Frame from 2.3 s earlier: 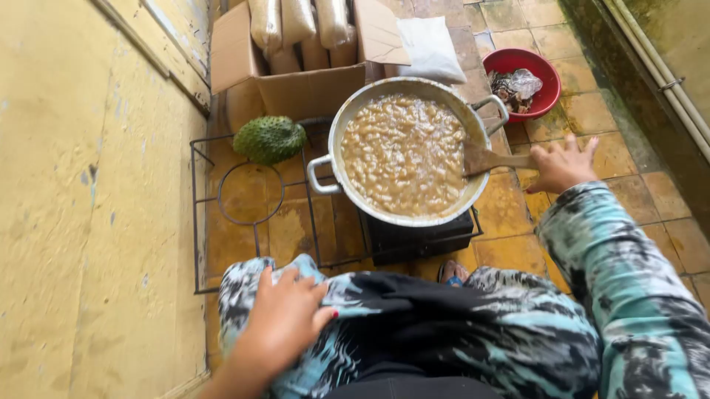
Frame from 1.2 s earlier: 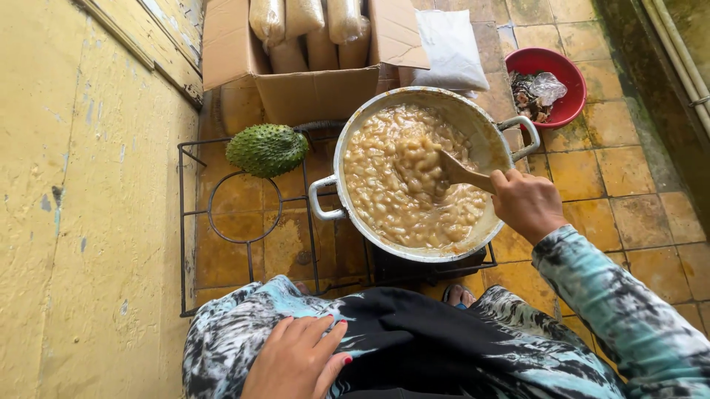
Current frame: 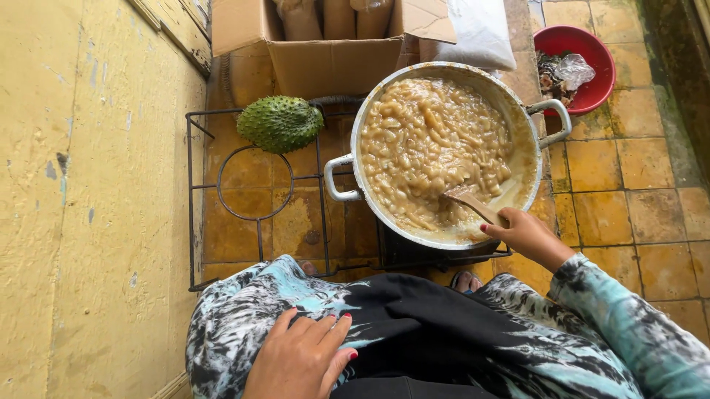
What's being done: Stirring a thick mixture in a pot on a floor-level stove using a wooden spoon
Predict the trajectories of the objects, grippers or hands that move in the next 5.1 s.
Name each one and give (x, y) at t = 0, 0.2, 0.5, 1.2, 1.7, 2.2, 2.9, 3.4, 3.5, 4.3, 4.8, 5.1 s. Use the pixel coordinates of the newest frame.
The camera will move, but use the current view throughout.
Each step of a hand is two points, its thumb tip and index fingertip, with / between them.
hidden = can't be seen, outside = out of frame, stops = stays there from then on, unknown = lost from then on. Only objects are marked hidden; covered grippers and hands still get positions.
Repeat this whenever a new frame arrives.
wooden spoon: (475, 205) (460, 197) (469, 191) (486, 188) (552, 163) (510, 169) (561, 164) (499, 188) (494, 182) (490, 179) (542, 219) (484, 222)
left hand: (351, 355)/(349, 318) (352, 354)/(349, 317) (349, 324)/(350, 297) (437, 264)/(434, 272) (432, 263)/(442, 273) (456, 302)/(448, 307) (322, 183)/(323, 177) (328, 182)/(324, 179) (327, 183)/(325, 179) (367, 180)/(357, 161) (208, 334)/(204, 312) (228, 310)/(233, 287)
right hand: (480, 225)/(501, 234) (480, 223)/(494, 239) (501, 222)/(494, 236) (523, 231)/(519, 236) (575, 204)/(610, 196) (525, 194)/(536, 188) (607, 176)/(617, 188) (505, 213)/(519, 200) (499, 203)/(512, 189) (550, 212)/(545, 183) (568, 247)/(585, 246) (486, 247)/(500, 251)

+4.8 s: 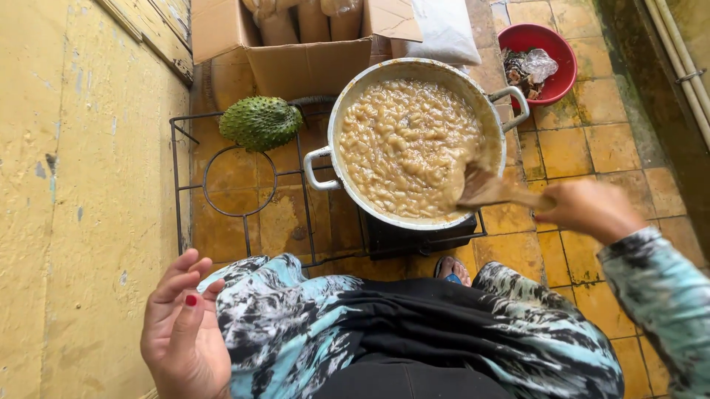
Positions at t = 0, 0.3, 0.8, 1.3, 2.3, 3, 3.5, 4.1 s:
wooden spoon: (508, 193) (458, 203) (438, 179) (459, 160) (516, 148) (463, 151) (521, 142) (466, 164)
left hand: (198, 301)/(193, 281) (216, 282)/(220, 262) (215, 282)/(222, 265) (211, 283)/(220, 266) (192, 302)/(201, 282) (206, 291)/(218, 275) stops
right hand: (532, 216)/(548, 214) (461, 226)/(475, 228) (453, 203)/(464, 214) (483, 189)/(472, 203) (546, 167)/(559, 171) (493, 170)/(499, 160) (555, 151)/(568, 160) (471, 182)/(485, 182)

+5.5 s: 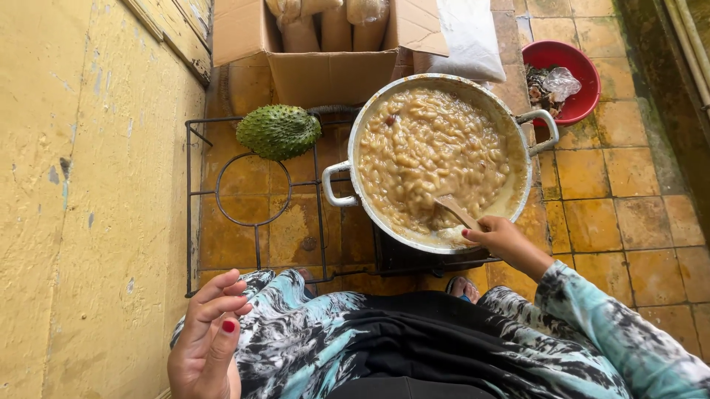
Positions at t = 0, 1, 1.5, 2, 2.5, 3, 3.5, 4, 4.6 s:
wooden spoon: (460, 214) (482, 172) (565, 184) (488, 163) (533, 134) (447, 119) (504, 87) (437, 141) (566, 160)
left hand: (231, 322)/(245, 304) (237, 317)/(248, 297) (223, 326)/(233, 309) (227, 316)/(239, 301) (226, 327)/(238, 308) (230, 325)/(243, 308) (224, 340)/(237, 319) (225, 328)/(237, 310) (238, 330)/(249, 309)
right hand: (463, 235)/(469, 239) (510, 211)/(503, 223) (586, 211)/(610, 213) (527, 178)/(530, 170) (562, 157)/(573, 147) (494, 102)/(489, 106) (552, 89)/(543, 72) (524, 100)/(484, 107) (612, 170)/(603, 167)

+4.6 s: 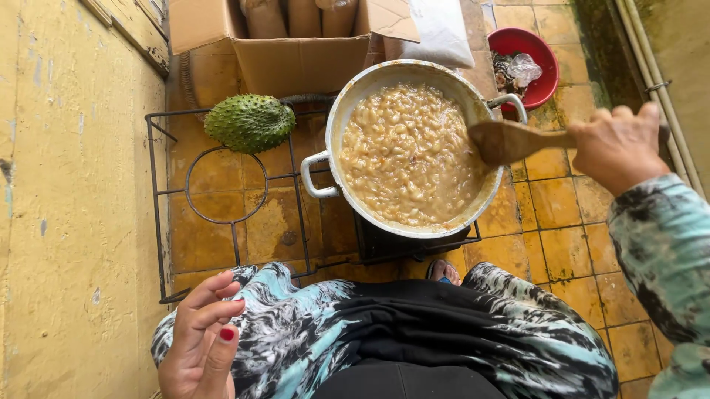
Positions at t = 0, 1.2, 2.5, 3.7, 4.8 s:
wooden spoon: (540, 139) (457, 202) (436, 190) (430, 135) (473, 146)
left hand: (231, 328)/(240, 306) (222, 334)/(232, 313) (222, 340)/(232, 316) (240, 331)/(254, 309) (231, 323)/(242, 301)
right hand: (583, 146)/(574, 143) (499, 217)/(489, 218) (465, 225)/(455, 230) (437, 167)/(440, 179) (491, 167)/(496, 150)

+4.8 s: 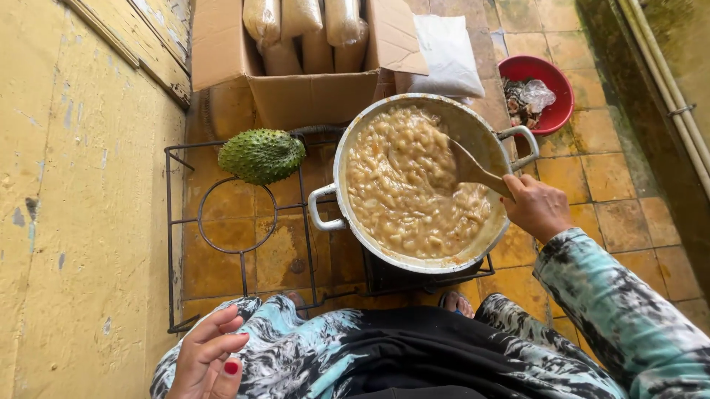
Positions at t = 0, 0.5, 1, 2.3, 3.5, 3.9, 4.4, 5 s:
wooden spoon: (484, 177) (530, 183) (496, 208) (557, 213) (472, 197) (539, 218) (459, 235) (448, 214)
left hand: (232, 363)/(244, 339) (234, 367)/(246, 345) (231, 371)/(244, 347) (242, 378)/(259, 357) (240, 375)/(256, 353) (233, 387)/(251, 362) (239, 378)/(256, 355) (248, 367)/(262, 344)
right hand: (503, 199)/(508, 182) (566, 192)/(566, 185) (512, 231)/(517, 224) (594, 235)/(602, 239) (509, 205)/(507, 189) (580, 233)/(586, 244) (465, 256)/(470, 252) (471, 243)/(465, 247)

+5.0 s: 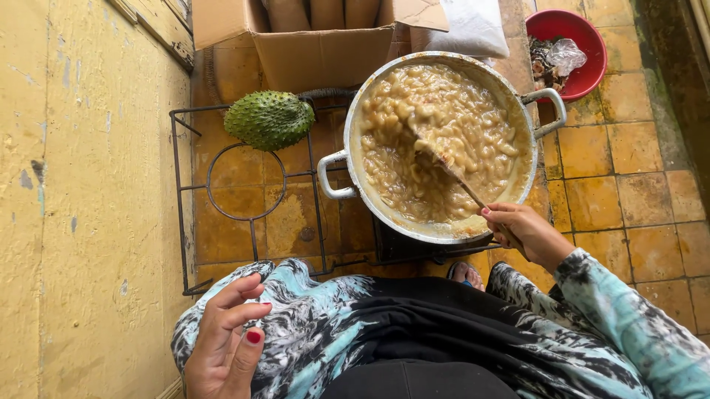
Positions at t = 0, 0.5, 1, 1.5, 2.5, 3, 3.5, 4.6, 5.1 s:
wooden spoon: (460, 184) (473, 165) (470, 143) (576, 186) (546, 133) (490, 98) (523, 81) (561, 131) (525, 162)
left hand: (256, 331)/(269, 309) (254, 332)/(268, 310) (250, 337)/(264, 312) (245, 342)/(259, 320) (248, 336)/(260, 315) (245, 337)/(256, 316) (248, 338)/(260, 317) (239, 344)/(253, 324) (252, 341)/(269, 319)
right hand: (483, 214)/(477, 218) (497, 193)/(479, 200) (491, 184)/(489, 194) (619, 212)/(627, 224) (582, 159)/(586, 147) (529, 99)/(519, 98) (568, 80)/(560, 75) (605, 140)/(595, 139) (566, 176)/(556, 173)

